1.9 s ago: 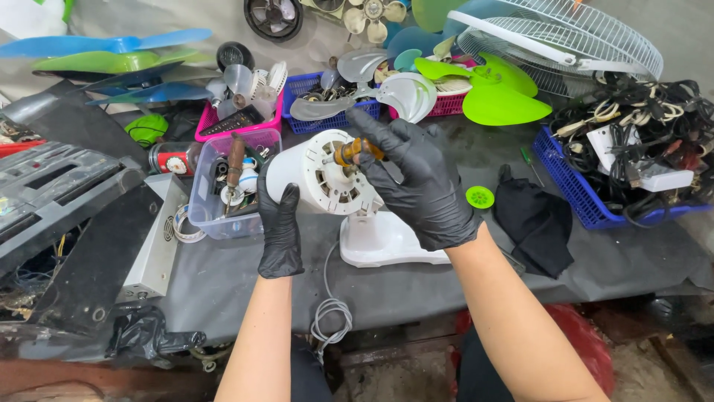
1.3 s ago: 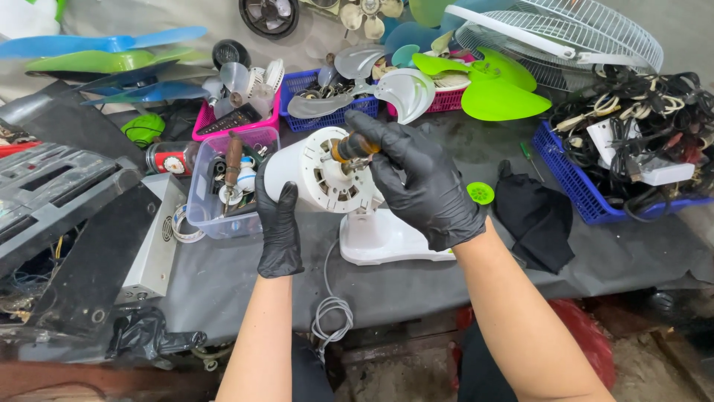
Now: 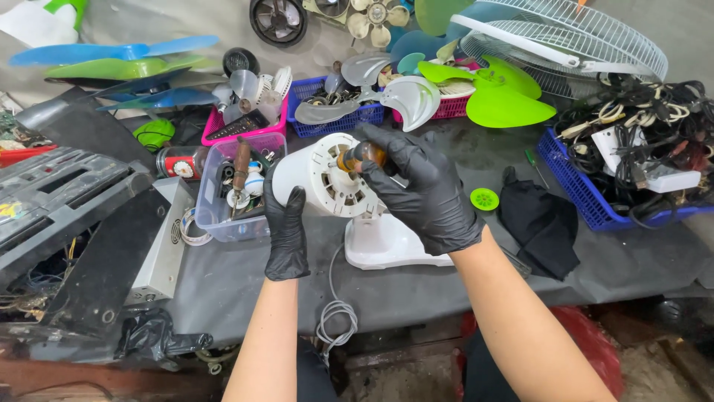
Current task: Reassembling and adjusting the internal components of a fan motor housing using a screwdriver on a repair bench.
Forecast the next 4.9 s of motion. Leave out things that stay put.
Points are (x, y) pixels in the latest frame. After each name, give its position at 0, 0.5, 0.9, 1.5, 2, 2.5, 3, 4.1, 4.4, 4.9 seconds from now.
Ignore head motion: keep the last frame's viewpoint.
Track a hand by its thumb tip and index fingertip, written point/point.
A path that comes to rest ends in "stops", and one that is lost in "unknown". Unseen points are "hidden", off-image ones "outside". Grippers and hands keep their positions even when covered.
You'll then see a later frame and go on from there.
right hand: (362, 157)/(364, 125) (362, 152)/(364, 131) (365, 158)/(358, 130) (354, 159)/(357, 131) (366, 163)/(354, 130) (358, 164)/(351, 142) (361, 164)/(354, 139) (359, 167)/(356, 132) (352, 166)/(360, 137) (355, 157)/(359, 131)

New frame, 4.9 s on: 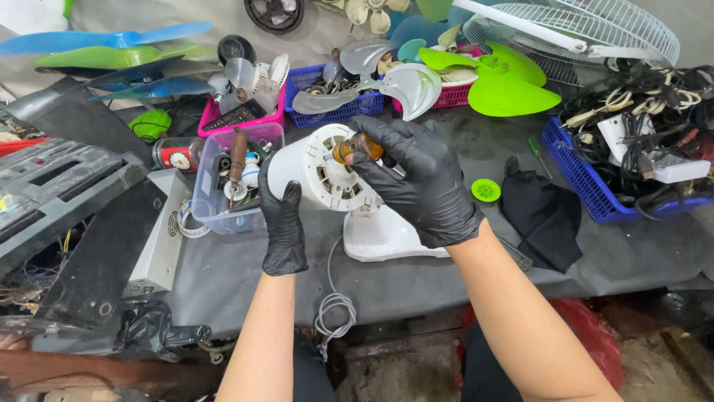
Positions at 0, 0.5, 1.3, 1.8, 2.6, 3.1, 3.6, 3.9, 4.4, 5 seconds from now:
white desk fan with motor housing: (327, 174) (328, 174) (327, 176) (327, 176) (329, 177) (329, 177) (330, 192) (330, 199) (331, 190) (328, 187)
stubby amber-handled screwdriver: (357, 148) (360, 146) (355, 147) (360, 147) (358, 151) (364, 150) (399, 135) (383, 166) (376, 163) (361, 171)
left hand: (295, 173)/(271, 154) (295, 173)/(270, 154) (296, 174)/(270, 153) (300, 174)/(269, 149) (300, 179)/(271, 150) (296, 176)/(269, 150) (276, 171)/(272, 153) stops
right hand: (351, 145)/(355, 117) (356, 148)/(361, 117) (353, 151)/(347, 120) (359, 144)/(363, 115) (359, 156)/(355, 127) (358, 148)/(360, 134) (415, 120)/(409, 109) (385, 168)/(388, 145) (379, 166)/(377, 141) (374, 187)/(356, 149)

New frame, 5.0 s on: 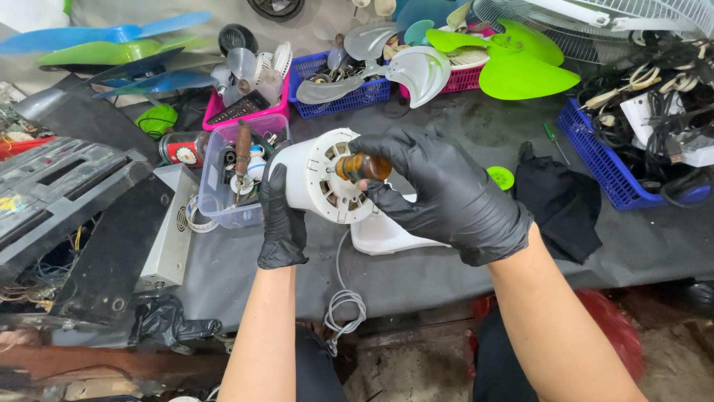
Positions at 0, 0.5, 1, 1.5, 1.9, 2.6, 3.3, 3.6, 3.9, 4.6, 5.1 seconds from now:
stubby amber-handled screwdriver: (361, 168) (352, 160) (360, 158) (360, 160) (350, 157) (353, 145) (354, 149) (364, 151) (357, 152) (360, 158) (354, 146)
right hand: (376, 184)/(355, 144) (358, 168)/(339, 130) (357, 163)/(346, 124) (347, 173)/(340, 125) (368, 169)/(331, 130) (376, 154)/(342, 108) (368, 160)/(342, 120) (365, 163)/(360, 127) (361, 167)/(346, 122) (338, 171)/(354, 144) (368, 157)/(349, 121)

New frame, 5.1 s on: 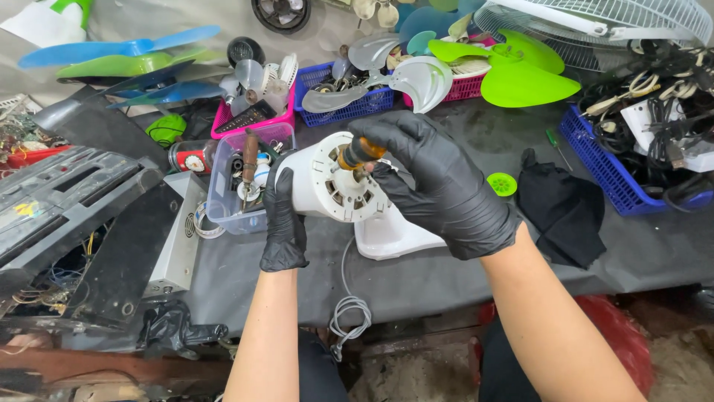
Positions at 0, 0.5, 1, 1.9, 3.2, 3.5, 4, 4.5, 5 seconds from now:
stubby amber-handled screwdriver: (359, 152) (354, 159) (374, 142) (457, 151) hidden hidden (445, 162) stops
left hand: (288, 173)/(289, 154) (286, 173)/(284, 157) (284, 176)/(282, 158) (273, 161)/(298, 147) (280, 165)/(300, 153) stops
right hand: (373, 162)/(355, 128) (369, 173)/(351, 138) (380, 146)/(371, 113) (451, 155)/(465, 146) (421, 146)/(421, 146) (421, 133)/(417, 128) (389, 220)/(388, 206) (350, 200)/(353, 191) (354, 201)/(346, 199)

